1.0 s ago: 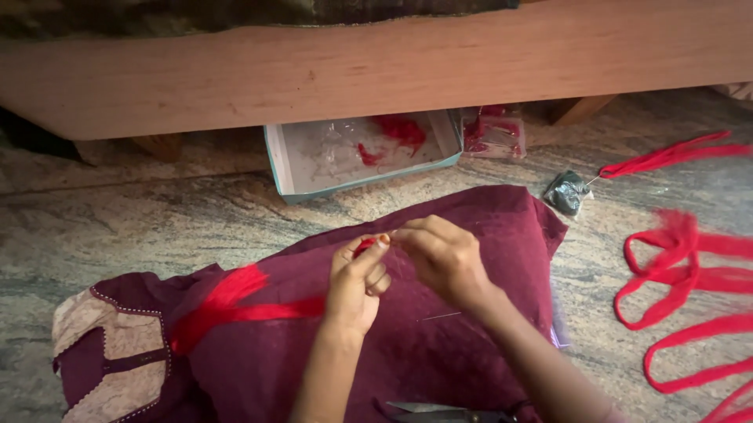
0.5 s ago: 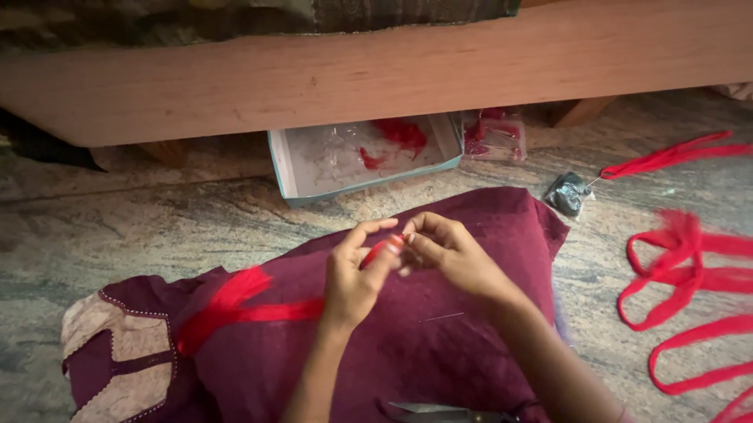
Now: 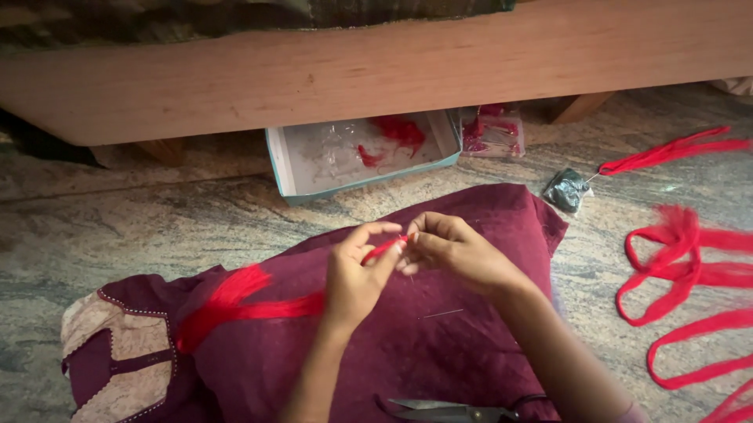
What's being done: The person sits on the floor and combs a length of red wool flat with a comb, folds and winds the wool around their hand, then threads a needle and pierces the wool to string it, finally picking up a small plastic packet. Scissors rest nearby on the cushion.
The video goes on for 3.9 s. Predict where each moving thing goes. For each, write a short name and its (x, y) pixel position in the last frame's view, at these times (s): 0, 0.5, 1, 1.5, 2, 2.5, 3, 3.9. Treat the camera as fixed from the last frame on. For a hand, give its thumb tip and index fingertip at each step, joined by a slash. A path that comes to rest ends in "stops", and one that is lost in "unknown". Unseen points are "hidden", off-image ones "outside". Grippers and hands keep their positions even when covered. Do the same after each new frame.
length of red wool: (241, 309) (248, 314) (251, 310) (239, 314) (218, 342) (439, 119) (492, 64) (735, 130)
long metal needle: hidden (404, 264) (422, 278) (416, 248) (411, 221) (468, 90) outside outside
left hand: (401, 248)/(402, 233) (389, 235)/(388, 238) (406, 247)/(405, 238) (404, 235)/(409, 239) (404, 199)/(408, 202) (295, 229)/(306, 225) (422, 220)/(426, 216) (442, 342)/(440, 321)
right hand: (413, 235)/(407, 243) (407, 241)/(403, 230) (417, 238)/(413, 241) (419, 233)/(412, 239) (425, 224)/(419, 228) (485, 103)/(496, 105) outside/(558, 24) outside

